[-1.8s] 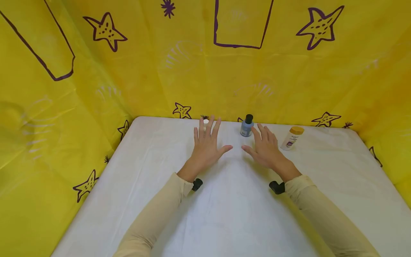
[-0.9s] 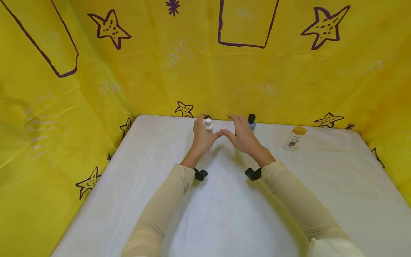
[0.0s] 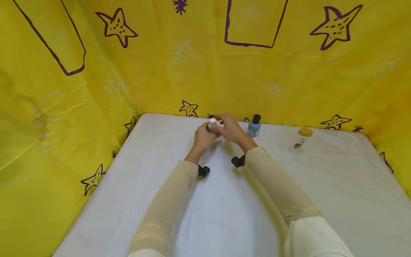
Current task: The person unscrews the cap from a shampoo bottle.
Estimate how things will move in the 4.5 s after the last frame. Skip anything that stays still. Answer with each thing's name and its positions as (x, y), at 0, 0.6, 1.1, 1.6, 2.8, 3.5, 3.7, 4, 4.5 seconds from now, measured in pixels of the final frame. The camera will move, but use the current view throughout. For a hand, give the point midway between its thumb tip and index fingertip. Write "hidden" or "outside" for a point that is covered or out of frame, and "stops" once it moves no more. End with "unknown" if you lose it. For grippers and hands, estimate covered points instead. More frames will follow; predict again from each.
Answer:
small white bottle: (212, 128) (212, 129) (215, 129) (224, 131) (241, 136) (243, 141) stops
white bottle cap: (213, 121) (213, 123) (218, 123) (227, 124) (249, 129) (248, 132) stops
left hand: (215, 128) (212, 127) (217, 128) (228, 132) (247, 138) (248, 142) stops
right hand: (210, 121) (208, 125) (213, 123) (221, 125) (242, 128) (242, 134) stops

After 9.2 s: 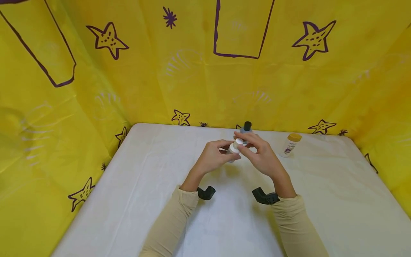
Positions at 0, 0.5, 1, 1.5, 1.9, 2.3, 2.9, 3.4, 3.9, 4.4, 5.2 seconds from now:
small white bottle: (234, 150) (235, 152) (235, 150) (235, 151) (234, 151) (234, 151) (222, 140) (198, 132) (181, 134) (176, 139) (177, 141)
white bottle cap: (239, 142) (242, 144) (240, 142) (241, 142) (241, 143) (241, 143) (241, 139) (218, 142) (199, 144) (192, 152) (191, 154)
left hand: (238, 151) (241, 154) (239, 152) (240, 153) (239, 153) (239, 153) (225, 142) (201, 131) (182, 132) (176, 136) (177, 140)
right hand: (234, 140) (236, 144) (234, 142) (237, 143) (235, 141) (235, 145) (237, 139) (215, 141) (195, 145) (188, 153) (187, 155)

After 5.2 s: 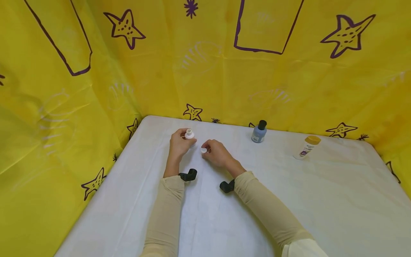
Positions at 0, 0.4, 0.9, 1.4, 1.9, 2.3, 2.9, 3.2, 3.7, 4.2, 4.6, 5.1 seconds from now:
left hand: (189, 135) (189, 130) (197, 121) (226, 120) (247, 124) (257, 124) (261, 127) (262, 131) (263, 132) (263, 133) (264, 136) (264, 141)
right hand: (200, 152) (202, 151) (221, 141) (245, 127) (262, 120) (264, 120) (262, 122) (262, 123) (262, 124) (264, 125) (262, 129) (259, 133)

